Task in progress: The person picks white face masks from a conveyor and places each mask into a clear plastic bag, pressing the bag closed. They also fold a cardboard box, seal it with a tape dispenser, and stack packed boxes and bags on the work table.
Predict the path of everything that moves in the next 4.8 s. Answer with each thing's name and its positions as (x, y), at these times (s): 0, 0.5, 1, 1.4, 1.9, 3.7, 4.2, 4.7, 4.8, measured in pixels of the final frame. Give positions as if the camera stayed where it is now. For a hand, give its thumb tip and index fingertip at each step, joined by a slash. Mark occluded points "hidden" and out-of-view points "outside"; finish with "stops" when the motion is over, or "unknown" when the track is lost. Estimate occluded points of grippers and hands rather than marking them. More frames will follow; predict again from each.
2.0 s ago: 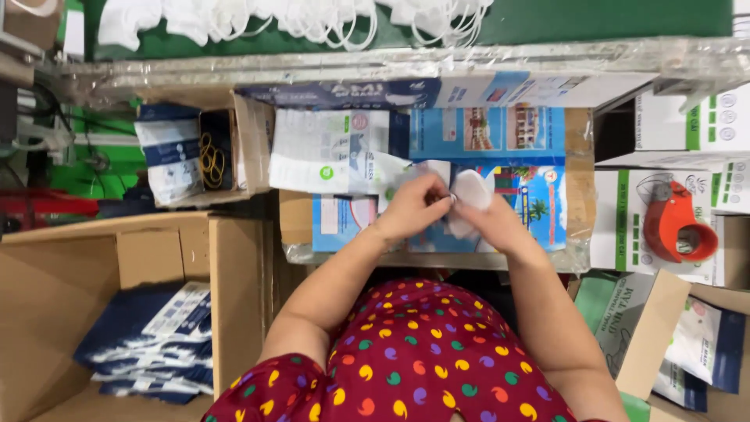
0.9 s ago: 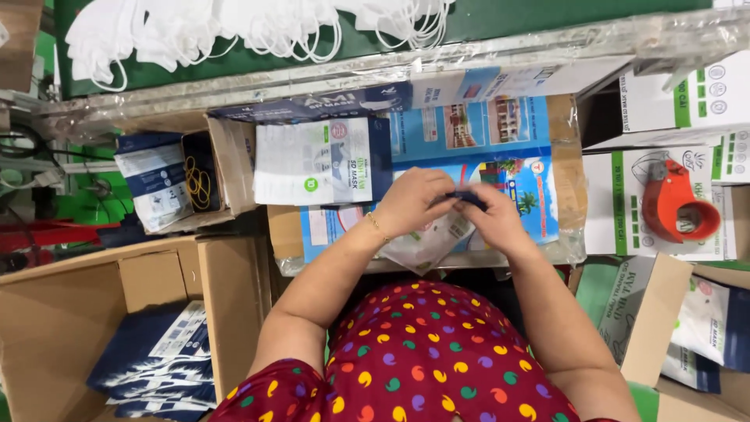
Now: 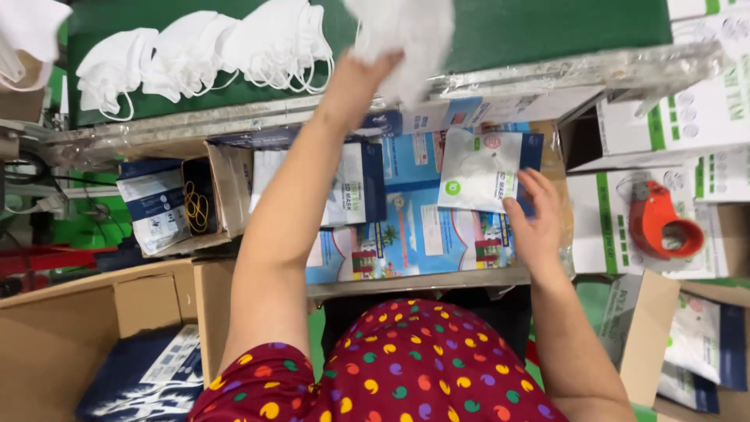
white and navy mask bag: (486, 170) (439, 137) stops
white and navy mask bag: (348, 184) (348, 184) (348, 184) (337, 167) (365, 174) (491, 155) stops
bunch of white face masks: (401, 41) (420, 213) (426, 213) (496, 242) (414, 224) hidden hidden hidden hidden
bunch of white face masks: (278, 41) (278, 41) (278, 41) (278, 41) (278, 41) (383, 40) (451, 172) (413, 211) (409, 217)
left hand: (392, 67)/(398, 59) (405, 238)/(420, 178) (426, 236)/(443, 198) (386, 172)/(378, 154) (401, 191)/(394, 186) (404, 41)/(379, 8) (419, 196)/(420, 160) (416, 219)/(422, 179) (417, 227)/(425, 189)
right hand: (503, 200)/(525, 168) (425, 240)/(442, 183) (428, 227)/(433, 202) (470, 219)/(464, 201) (427, 223)/(427, 200) (515, 175)/(528, 156) (467, 204)/(482, 169) (422, 222)/(427, 198) (422, 225)/(424, 200)

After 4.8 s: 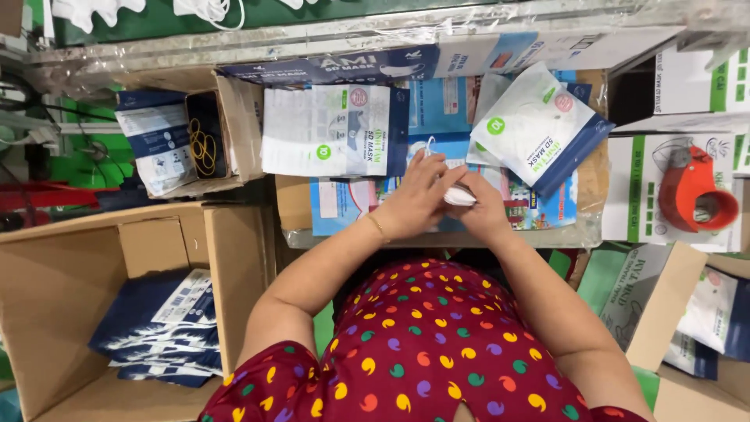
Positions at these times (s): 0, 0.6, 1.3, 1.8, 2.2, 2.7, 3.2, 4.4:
white and navy mask bag: (357, 130) (359, 126) (427, 135) (434, 204) (440, 193) (463, 208) (556, 122) (531, 131)
bunch of white face masks: (452, 188) (526, 208) (473, 173) (468, 184) hidden hidden hidden hidden
left hand: (443, 202)/(458, 163) (402, 142)/(399, 123) (432, 177)/(423, 171) (442, 168)/(437, 151) (437, 160)/(435, 159) (458, 172)/(459, 164) (486, 134)/(486, 107) (404, 38)/outside
right hand: (447, 202)/(452, 175) (508, 192)/(505, 183) (468, 168)/(474, 157) (462, 201)/(460, 185) (466, 203)/(466, 191) (500, 192)/(501, 192) (581, 142)/(584, 136) (502, 163)/(537, 125)

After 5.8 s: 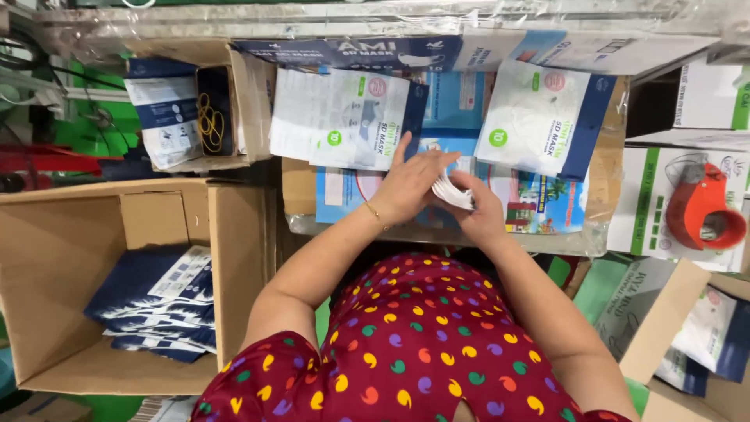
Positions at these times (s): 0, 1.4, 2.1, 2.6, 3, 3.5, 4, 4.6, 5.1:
white and navy mask bag: (369, 121) (368, 125) (400, 149) (382, 218) (418, 206) (476, 161) (545, 133) (535, 124) (535, 124)
bunch of white face masks: (452, 190) (455, 192) (451, 177) (413, 209) hidden hidden hidden hidden hidden
bunch of white face masks: outside outside outside outside outside outside (346, 95) (444, 177) (445, 184)
left hand: (436, 193)/(450, 156) (407, 141)/(403, 127) (427, 191)/(419, 188) (401, 189)/(400, 189) (416, 191)/(413, 184) (409, 127)/(407, 111) unknown
right hand: (443, 206)/(466, 172) (470, 213)/(463, 189) (438, 195)/(442, 182) (416, 228)/(411, 215) (439, 206)/(440, 185) (520, 169)/(515, 169) (506, 179)/(524, 144) (456, 204)/(476, 166) (437, 201)/(447, 178)

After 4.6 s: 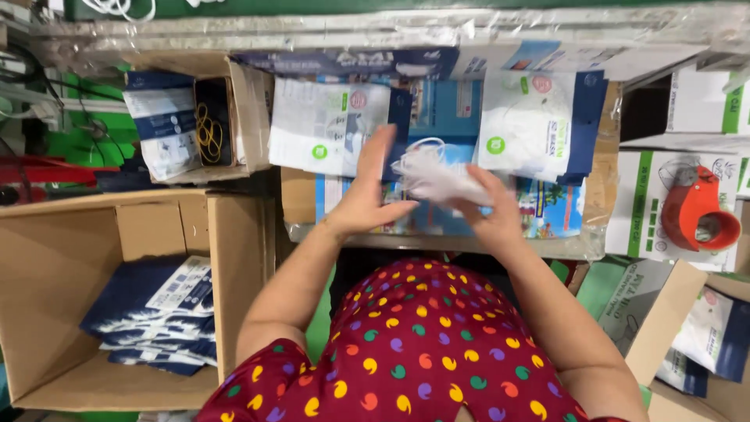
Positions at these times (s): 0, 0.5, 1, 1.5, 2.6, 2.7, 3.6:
white and navy mask bag: (354, 129) (354, 129) (354, 129) (353, 127) (411, 129) (415, 140) (425, 208)
bunch of white face masks: (443, 178) (444, 185) (472, 253) (504, 208) (448, 183) (468, 179) hidden
left hand: (407, 197)/(382, 123) (430, 197)/(449, 157) (419, 146)/(424, 123) (410, 119)/(409, 95) (422, 184)/(415, 174) (426, 183)/(417, 181) (416, 166)/(412, 165)
right hand: (455, 203)/(475, 164) (436, 200)/(446, 177) (478, 239)/(470, 220) (524, 215)/(520, 200) (446, 181)/(454, 160) (454, 175)/(460, 163) (451, 214)/(450, 195)

